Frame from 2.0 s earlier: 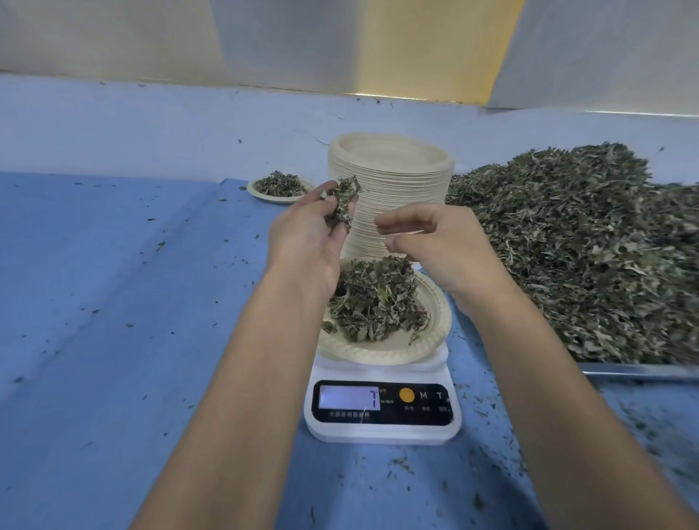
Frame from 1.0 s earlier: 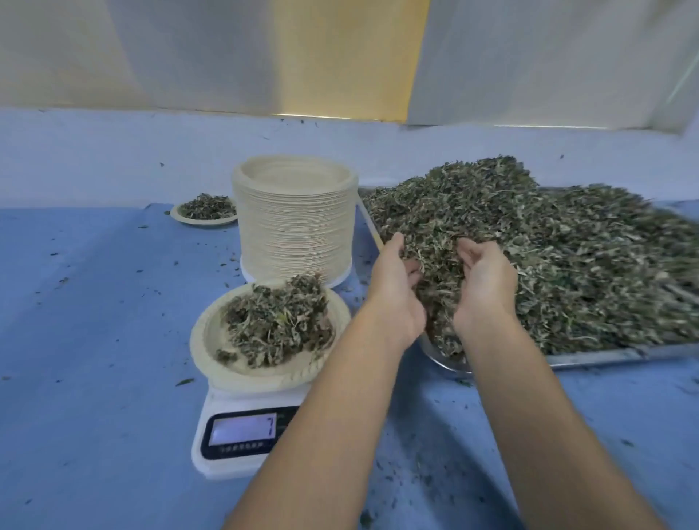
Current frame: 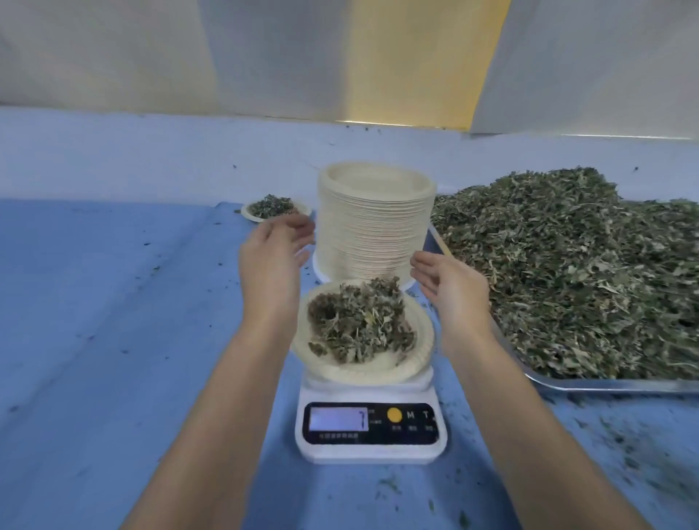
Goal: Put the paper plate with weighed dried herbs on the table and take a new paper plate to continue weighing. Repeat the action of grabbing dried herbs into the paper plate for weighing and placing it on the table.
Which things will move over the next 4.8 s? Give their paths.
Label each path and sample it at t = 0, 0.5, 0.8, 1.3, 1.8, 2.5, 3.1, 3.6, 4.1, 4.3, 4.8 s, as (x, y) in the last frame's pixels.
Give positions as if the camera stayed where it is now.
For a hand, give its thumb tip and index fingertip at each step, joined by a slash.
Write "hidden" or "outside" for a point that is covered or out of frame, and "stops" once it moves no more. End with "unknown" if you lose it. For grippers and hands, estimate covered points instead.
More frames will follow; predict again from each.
paper plate with dried herbs: (364, 331) (360, 331) (341, 323) (229, 260) (241, 246) (255, 245) stops
beige paper plate: (377, 180) (377, 180) (377, 180) (377, 180) (377, 180) (377, 180) (377, 180) (377, 180) (377, 180) (377, 177) (356, 144)
left hand: (288, 236)/(308, 218) (293, 286)/(307, 277) (291, 285)/(297, 286) (178, 251)/(179, 242) (197, 250)/(191, 245) (205, 244)/(215, 249) (204, 240)/(211, 245) (263, 201)/(277, 186) (288, 201)/(305, 187) (284, 205)/(299, 191) (294, 189)/(308, 186)
right hand: (428, 266)/(414, 252) (416, 282)/(402, 265) (399, 273)/(386, 254) (284, 249)/(289, 244) (266, 238)/(269, 240) (249, 241)/(264, 246) (254, 241)/(261, 239) (273, 184)/(264, 176) (378, 201)/(355, 193) (376, 199)/(355, 191) (360, 177)/(339, 169)

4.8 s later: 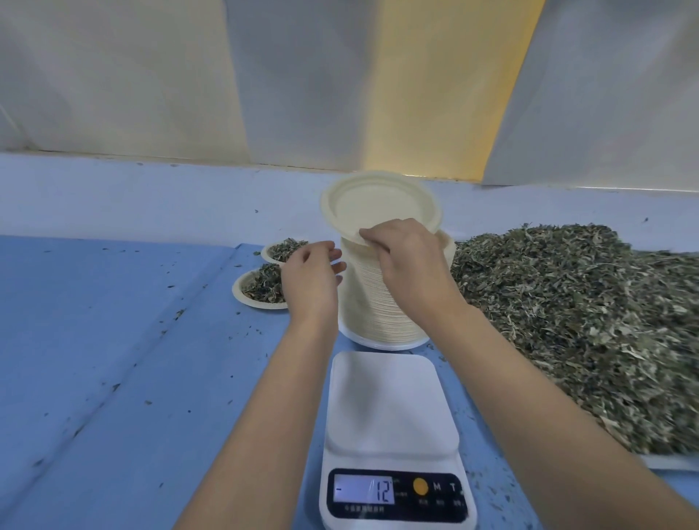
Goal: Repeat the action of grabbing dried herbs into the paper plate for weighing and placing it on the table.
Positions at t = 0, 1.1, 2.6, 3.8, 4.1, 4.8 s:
beige paper plate: (381, 208) (390, 364) (381, 394) stops
left hand: (322, 249)/(335, 246) (327, 326)/(318, 344) (485, 321)/(501, 341) (498, 323)/(525, 331) (501, 327)/(527, 335) (501, 326)/(508, 329)
right hand: (385, 240)/(364, 230) (442, 337)/(449, 347) (509, 332)/(503, 344) (547, 429)/(511, 342) (532, 406)/(494, 349) (537, 357)/(532, 336)

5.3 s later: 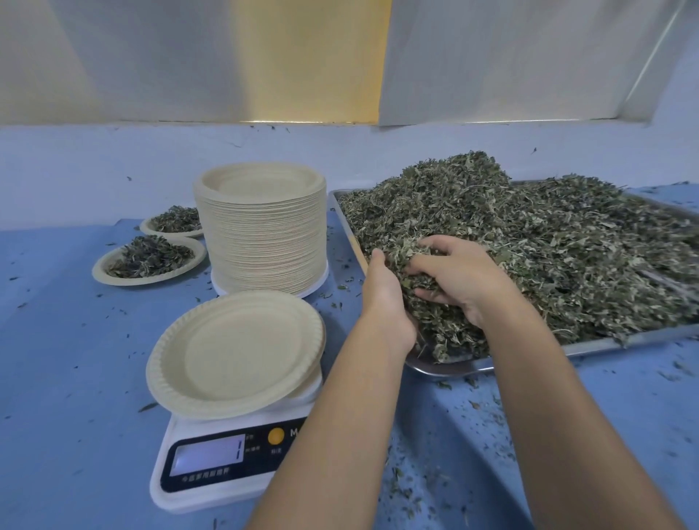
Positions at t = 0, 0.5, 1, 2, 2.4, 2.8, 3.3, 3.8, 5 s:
handful of dried herbs: (412, 273) (411, 275) (399, 267) (309, 224) (218, 259) (220, 265) (222, 274) (177, 262) (198, 260)
left hand: (381, 246)/(403, 262) (418, 233)/(400, 261) (385, 237)/(393, 252) (273, 179)/(301, 192) (179, 225)/(199, 233) (217, 242)/(216, 238) (176, 232)/(199, 234) (155, 234)/(182, 234) (198, 230)/(207, 227)
right hand: (402, 267)/(407, 244) (407, 273)/(394, 257) (402, 238)/(394, 228) (340, 213)/(316, 194) (237, 238)/(209, 240) (209, 248)/(203, 240) (242, 264)/(240, 247) (233, 294)/(223, 291) (193, 265)/(203, 218)

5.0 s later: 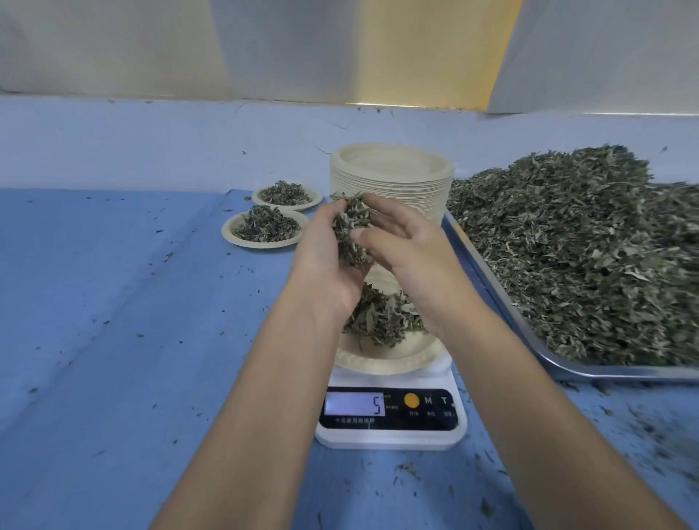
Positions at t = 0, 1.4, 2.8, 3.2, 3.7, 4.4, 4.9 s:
handful of dried herbs: (352, 229) (359, 239) (333, 234) (339, 238) (342, 240) (495, 221) (553, 262)
left hand: (354, 202)/(366, 200) (341, 219)/(352, 215) (329, 218)/(342, 214) (338, 221)/(347, 213) (340, 225)/(343, 208) (495, 207)/(507, 192) (557, 216)/(578, 232)
right hand: (352, 233)/(359, 191) (375, 235)/(385, 218) (384, 223)/(385, 233) (381, 228)/(380, 233) (383, 239)/(373, 243) (510, 199)/(490, 184) (577, 246)/(564, 225)

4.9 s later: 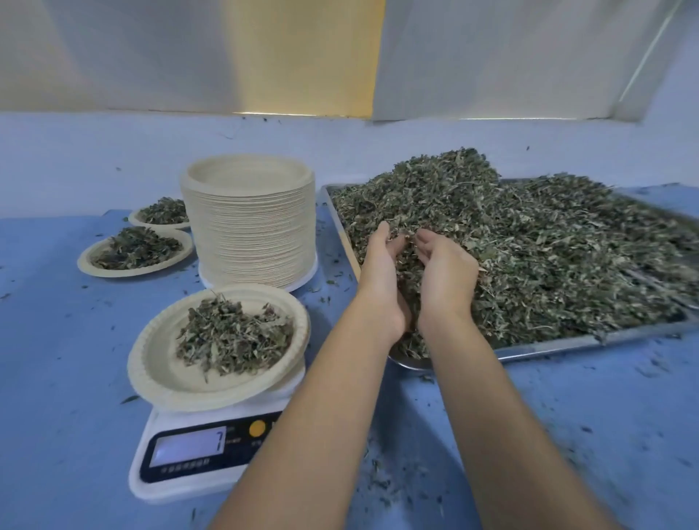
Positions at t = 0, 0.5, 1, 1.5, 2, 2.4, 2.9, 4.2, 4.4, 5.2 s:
beige paper plate: (220, 345) (220, 345) (220, 345) (220, 345) (217, 345) (204, 333) (63, 325) stops
left hand: (399, 219)/(424, 232) (402, 196)/(398, 235) (390, 208)/(421, 247) (251, 208)/(274, 203) (146, 285)/(162, 274) (150, 300)/(158, 280) outside outside/(4, 262) (59, 245)/(79, 224) (134, 242)/(149, 222)
right hand: (424, 245)/(412, 227) (420, 247)/(404, 231) (407, 253)/(393, 236) (308, 244)/(288, 230) (294, 272)/(277, 260) (278, 268)/(259, 250) (140, 268)/(131, 278) (123, 257)/(118, 266) (130, 210)/(114, 201) (222, 185)/(226, 189)

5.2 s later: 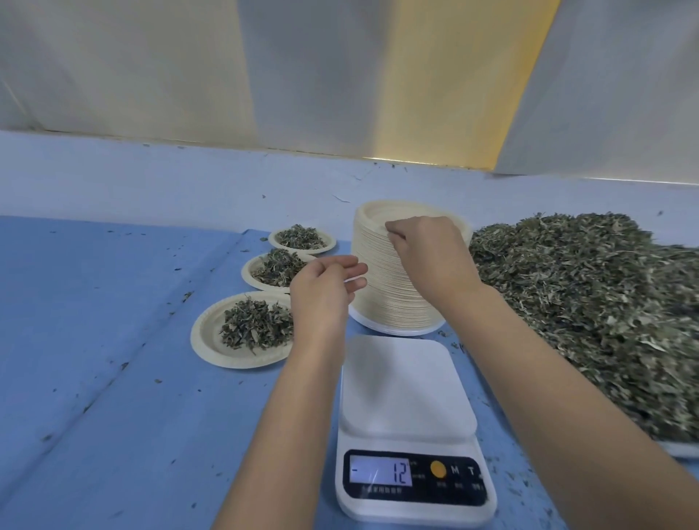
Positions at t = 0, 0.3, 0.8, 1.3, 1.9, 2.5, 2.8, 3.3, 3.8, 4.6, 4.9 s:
beige paper plate: (413, 222) (413, 221) (386, 196) (407, 236) (415, 334) (400, 372) stops
left hand: (337, 273)/(356, 259) (338, 274)/(355, 262) (334, 243)/(354, 245) (345, 242)/(351, 249) (345, 309)/(339, 309) (341, 328)/(331, 340) (343, 327)/(323, 346) (487, 307)/(490, 318) (557, 312)/(569, 329) (539, 302)/(560, 318) (542, 304)/(562, 320)
right hand: (404, 231)/(398, 233) (408, 232)/(397, 231) (384, 257)/(367, 239) (388, 276)/(387, 258) (462, 293)/(464, 292) (455, 320)/(454, 350) (457, 322)/(450, 346) (501, 311)/(487, 322) (569, 409)/(584, 431) (509, 356)/(551, 370) (532, 342)/(536, 353)

